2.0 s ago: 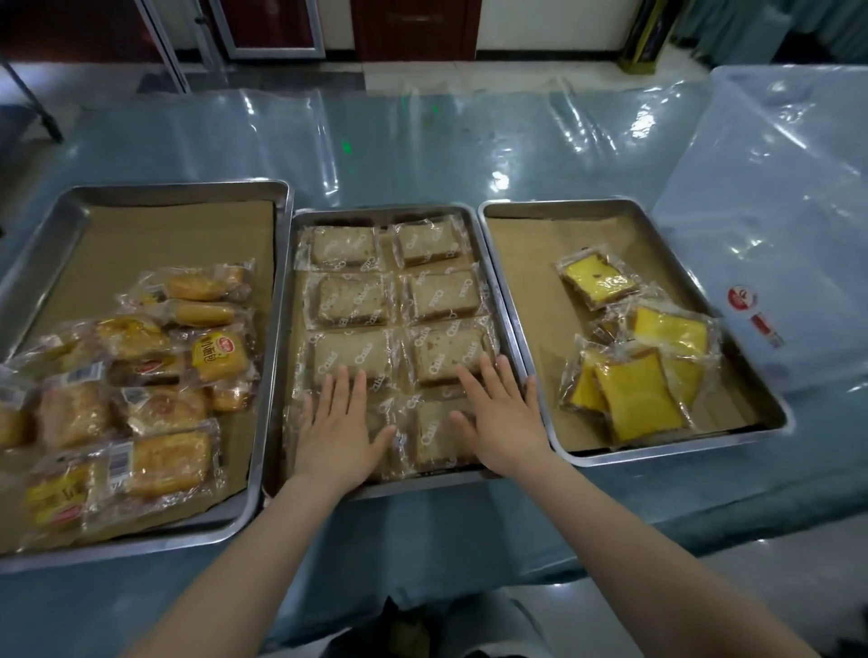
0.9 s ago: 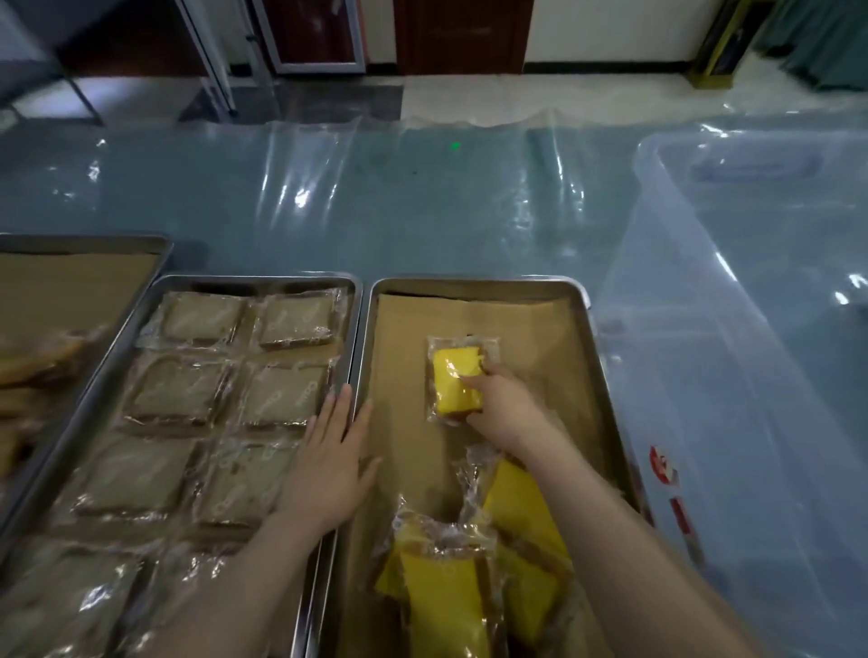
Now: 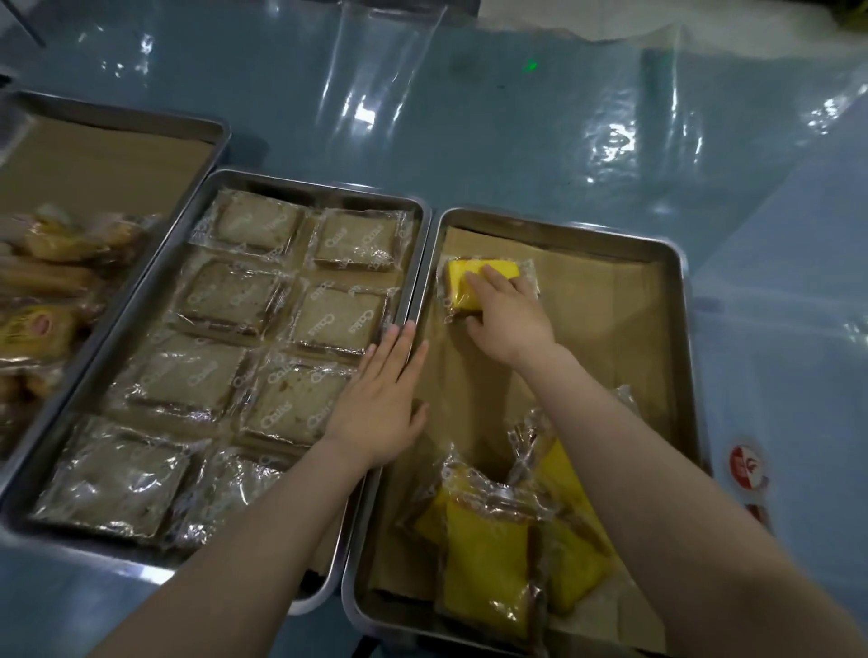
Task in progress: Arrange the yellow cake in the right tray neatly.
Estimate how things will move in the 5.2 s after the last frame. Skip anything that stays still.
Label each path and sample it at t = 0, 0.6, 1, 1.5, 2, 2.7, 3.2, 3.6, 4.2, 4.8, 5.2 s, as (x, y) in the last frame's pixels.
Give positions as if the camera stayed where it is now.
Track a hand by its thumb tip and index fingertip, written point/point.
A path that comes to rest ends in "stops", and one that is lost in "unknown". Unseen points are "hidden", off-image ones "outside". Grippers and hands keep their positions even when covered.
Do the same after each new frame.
wrapped yellow cake with dark spot: (484, 284) (486, 284) (486, 284) (486, 284) (486, 284) (486, 284) (495, 255) stops
wrapped yellow cake: (487, 563) (487, 563) (469, 539) (447, 417) (469, 371) (488, 372) (486, 367) (489, 363) (491, 344) (487, 348) (489, 340)
wrapped yellow cake: (567, 478) (567, 478) (592, 487) (581, 466) (572, 447) (603, 322) (604, 285) stops
wrapped yellow cake: hidden hidden hidden hidden hidden (578, 477) (578, 477) (578, 477) (593, 453) (607, 369) (613, 384)
left hand: (428, 396)/(422, 332) (506, 475)/(502, 448) (463, 496)/(467, 458) (418, 356)/(430, 349) (427, 392)/(476, 351) (526, 352)/(524, 310) (525, 343)/(517, 282) (521, 366)/(526, 313) (506, 391)/(508, 330) (497, 424)/(495, 361) (497, 432)/(499, 351)
right hand: (467, 314)/(469, 271) (562, 491)/(608, 432) (583, 465)/(595, 439) (583, 401)/(562, 389) (557, 477)/(540, 400) (567, 363)/(591, 324) (557, 334)/(593, 289) (574, 348)/(601, 313) (627, 403)/(628, 415) (554, 411)/(583, 365) (555, 422)/(582, 378)

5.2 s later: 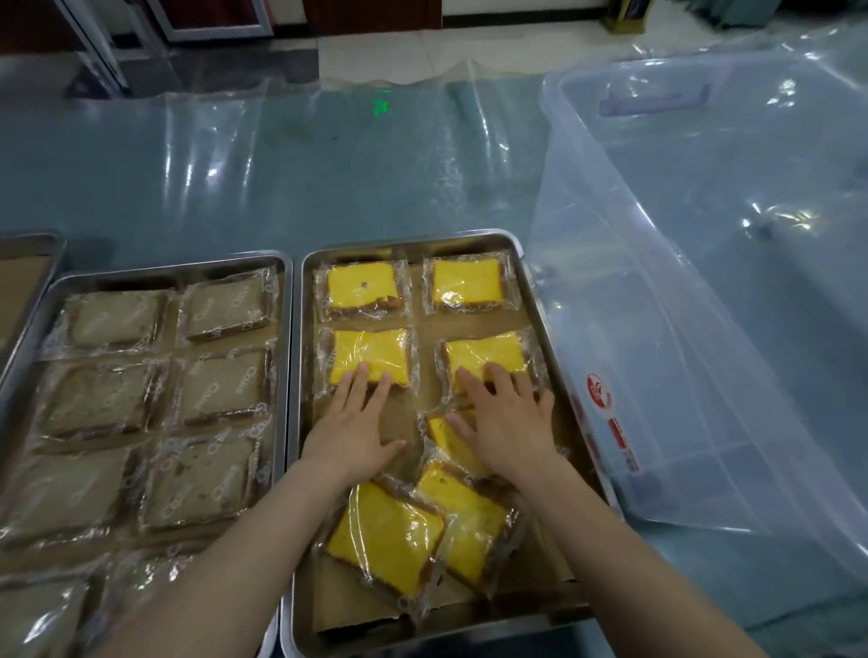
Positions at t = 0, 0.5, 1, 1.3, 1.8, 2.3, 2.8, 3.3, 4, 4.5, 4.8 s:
wrapped yellow cake: (486, 360) (475, 339) stops
wrapped yellow cake: (387, 536) (387, 536) (395, 545) (383, 513) (381, 453) (364, 451) (374, 421) stops
wrapped yellow cake: (461, 442) (461, 442) (475, 438) (485, 437) (504, 472) (490, 432) (498, 426) stops
wrapped yellow cake: (464, 518) (464, 518) (464, 518) (464, 518) (464, 518) (464, 518) (464, 518) (381, 524) (410, 529) (415, 527) (393, 515)
wrapped yellow cake: hidden hidden hidden hidden (534, 558) (534, 558) (534, 558) (526, 547) (504, 564) (504, 556) (526, 544)
left hand: (406, 437)/(386, 364) (399, 436)/(385, 363) (395, 523)/(390, 455) (392, 496)/(365, 442) (381, 426)/(355, 384) (438, 505)/(413, 444) (458, 503)/(447, 437) (369, 506)/(337, 471) (362, 574)/(402, 524) (414, 591)/(402, 518) (353, 577)/(397, 506)
right hand: (448, 409)/(461, 364) (440, 385)/(454, 346) (469, 448)/(464, 400) (476, 446)/(476, 400) (481, 491)/(496, 433) (490, 393)/(487, 355) (488, 464)/(488, 410) (511, 515)/(516, 469) (500, 545)/(512, 503) (495, 550)/(490, 503) (509, 549)/(516, 502)

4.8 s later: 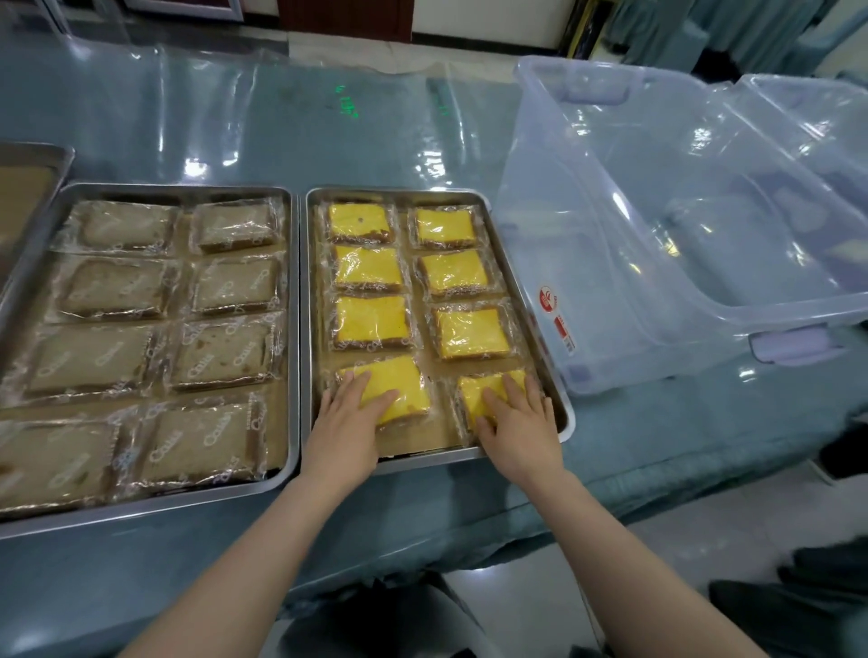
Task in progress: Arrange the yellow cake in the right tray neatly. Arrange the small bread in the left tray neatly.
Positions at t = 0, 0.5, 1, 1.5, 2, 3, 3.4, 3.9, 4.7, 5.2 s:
wrapped yellow cake: (387, 388) (385, 403) (389, 410) (389, 410) (389, 410) hidden hidden hidden hidden hidden
left hand: (354, 432)/(392, 378) (386, 418)/(396, 413) (350, 395)/(341, 343) (36, 399)/(13, 341) outside outside outside outside outside outside
right hand: (479, 410)/(483, 383) (445, 404)/(475, 368) (400, 357)/(398, 335) (121, 367)/(125, 354) outside outside outside outside outside outside

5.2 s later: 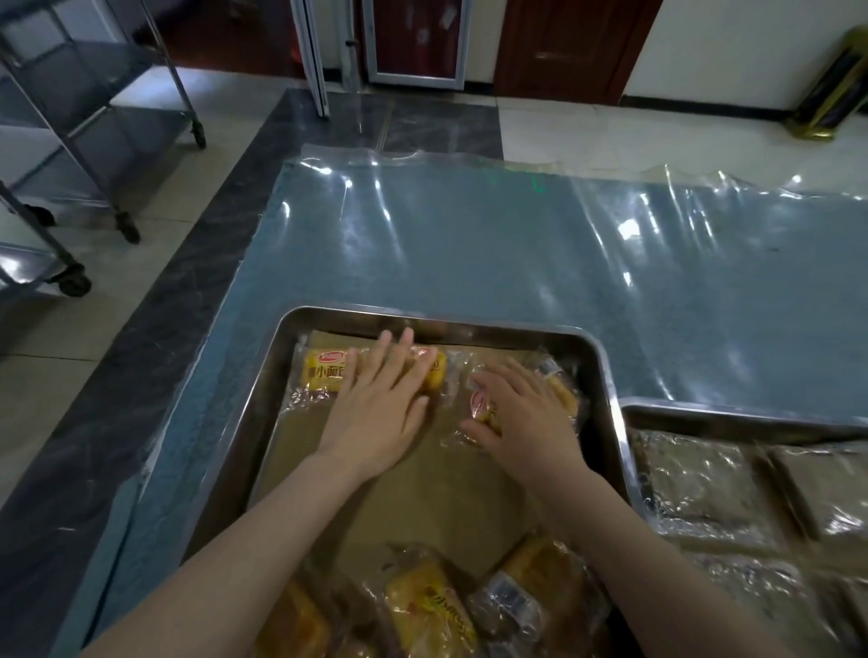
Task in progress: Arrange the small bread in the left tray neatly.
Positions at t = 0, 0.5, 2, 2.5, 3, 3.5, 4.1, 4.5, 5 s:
small bread packet: (494, 404) (491, 403) (509, 370) (518, 381) stops
small bread packet: (557, 391) (564, 398) (555, 508) (551, 513) (546, 517) (514, 487) (507, 471) (490, 468) (522, 484)
small bread packet: (430, 609) (430, 609) (430, 609) (430, 609) (430, 609) (404, 554) (386, 505) (384, 495) (389, 500)
left hand: (426, 392)/(429, 340) (423, 406)/(422, 365) (431, 428)/(447, 379) (401, 421)/(403, 375) (334, 501)/(350, 480) (364, 524)/(372, 545) (335, 518)/(336, 519) (351, 503)/(339, 444) (410, 550)/(413, 457)
right hand: (462, 414)/(471, 363) (472, 412)/(484, 360) (460, 434)/(482, 353) (499, 454)/(508, 425) (551, 535)/(529, 499) (554, 529)/(513, 486) (523, 494)/(520, 454) (495, 478)/(508, 426) (513, 505)/(509, 476)

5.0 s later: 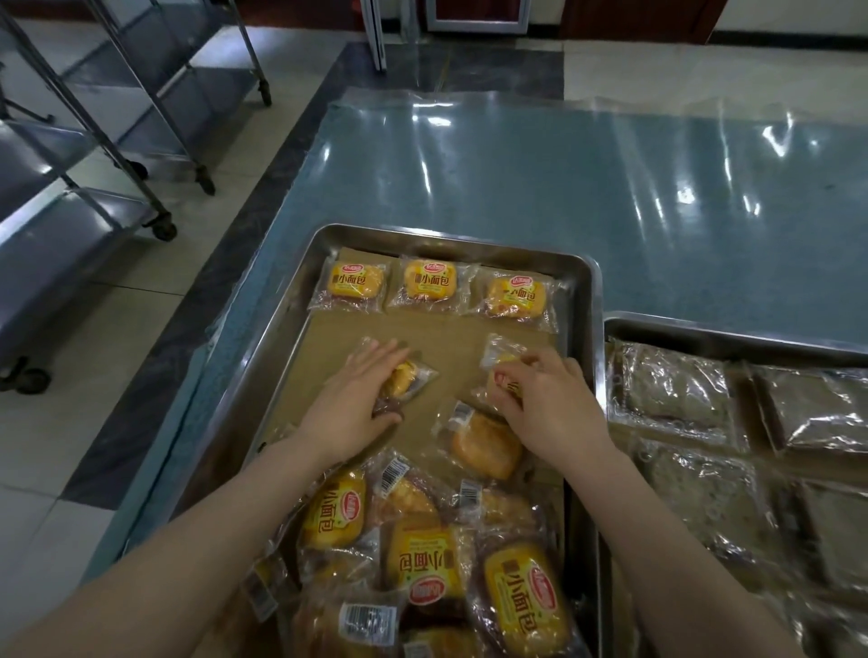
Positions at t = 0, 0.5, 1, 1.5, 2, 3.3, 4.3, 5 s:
small bread packet: (393, 377) (378, 369) (359, 349) (341, 337) (339, 314) stops
small bread packet: (481, 442) (481, 442) (481, 442) (481, 442) (481, 442) (389, 395) (408, 398) (416, 338)
left hand: (407, 416)/(412, 341) (376, 424)/(392, 383) (381, 404)/(384, 350) (396, 401)/(390, 344) (384, 387)/(385, 330) (375, 426)/(359, 364) stops
right hand: (493, 386)/(496, 368) (494, 407)/(469, 363) (497, 395)/(495, 340) (511, 395)/(493, 336) (513, 391)/(500, 329) (399, 419)/(399, 370) (405, 406)/(416, 364) (418, 361)/(433, 327)

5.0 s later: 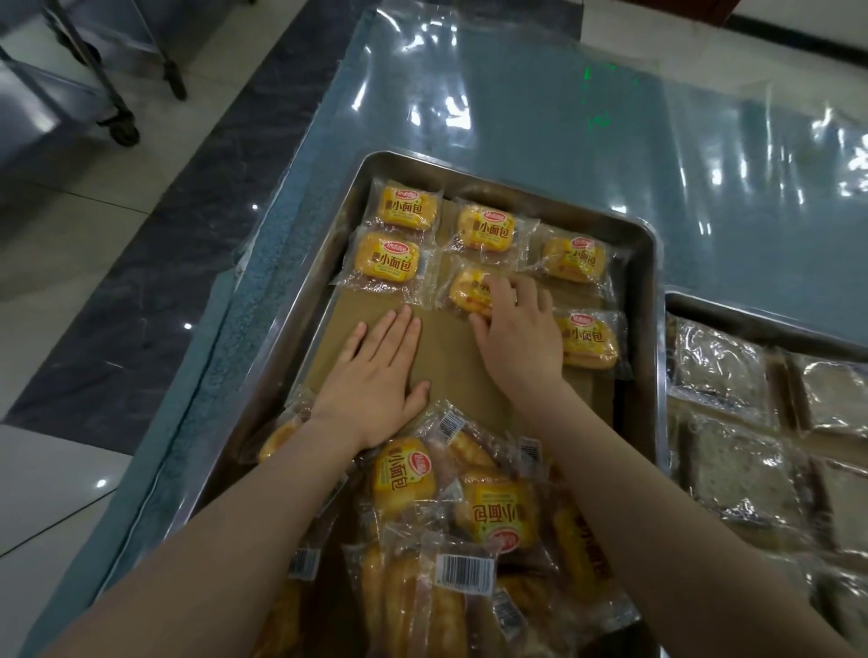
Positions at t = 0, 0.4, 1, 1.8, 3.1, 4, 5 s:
small bread packet: (587, 339) (585, 339) (576, 321) stops
small bread packet: (281, 437) (298, 443) (326, 454) (346, 423) (386, 357) (378, 358) (354, 355)
small bread packet: (403, 475) (403, 475) (391, 492) (476, 414) (458, 362) (487, 378) (467, 368)
small bread packet: (464, 442) (464, 442) (464, 442) (464, 442) (464, 442) (464, 442) (441, 462)
left hand: (428, 376)/(412, 311) (431, 372)/(416, 309) (322, 512)/(316, 428) (321, 478)/(362, 392) (380, 398)/(400, 379) (380, 407)/(414, 355) (304, 593)/(332, 502)
right hand: (473, 315)/(491, 282) (524, 383)/(550, 328) (412, 514)/(434, 516) (526, 396)/(511, 385) (446, 398)/(447, 340) (450, 410)/(451, 360) (488, 514)/(476, 443)

